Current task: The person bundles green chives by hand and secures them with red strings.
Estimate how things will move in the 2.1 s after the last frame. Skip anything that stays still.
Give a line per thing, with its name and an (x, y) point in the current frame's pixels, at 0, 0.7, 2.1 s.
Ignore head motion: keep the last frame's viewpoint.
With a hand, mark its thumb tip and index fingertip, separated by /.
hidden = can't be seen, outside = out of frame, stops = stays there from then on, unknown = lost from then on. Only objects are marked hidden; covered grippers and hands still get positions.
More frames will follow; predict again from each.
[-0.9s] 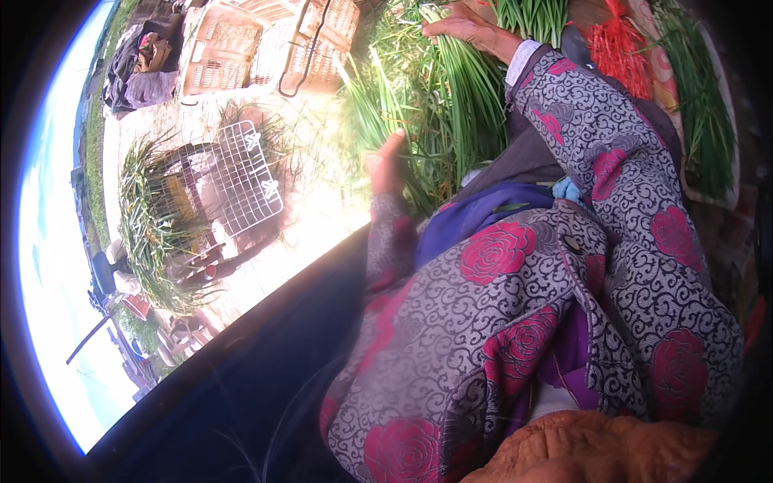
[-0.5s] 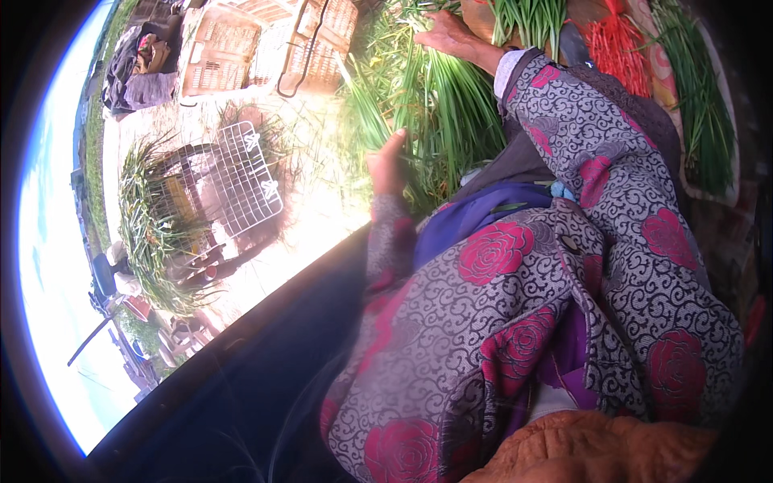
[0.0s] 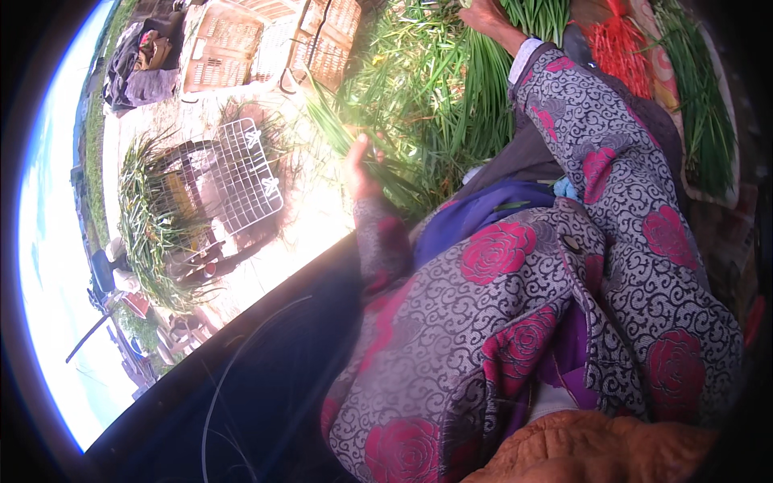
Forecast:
thick bunch of green chives: (486, 80) (465, 89) (471, 102)
thin bunch of green chives: (354, 149) (359, 160) (382, 138)
left hand: (359, 135)/(363, 131) (354, 144)/(361, 140) (370, 112)/(373, 101)
right hand: (464, 10)/outside (428, 23)/(424, 26) (422, 91)/(410, 87)

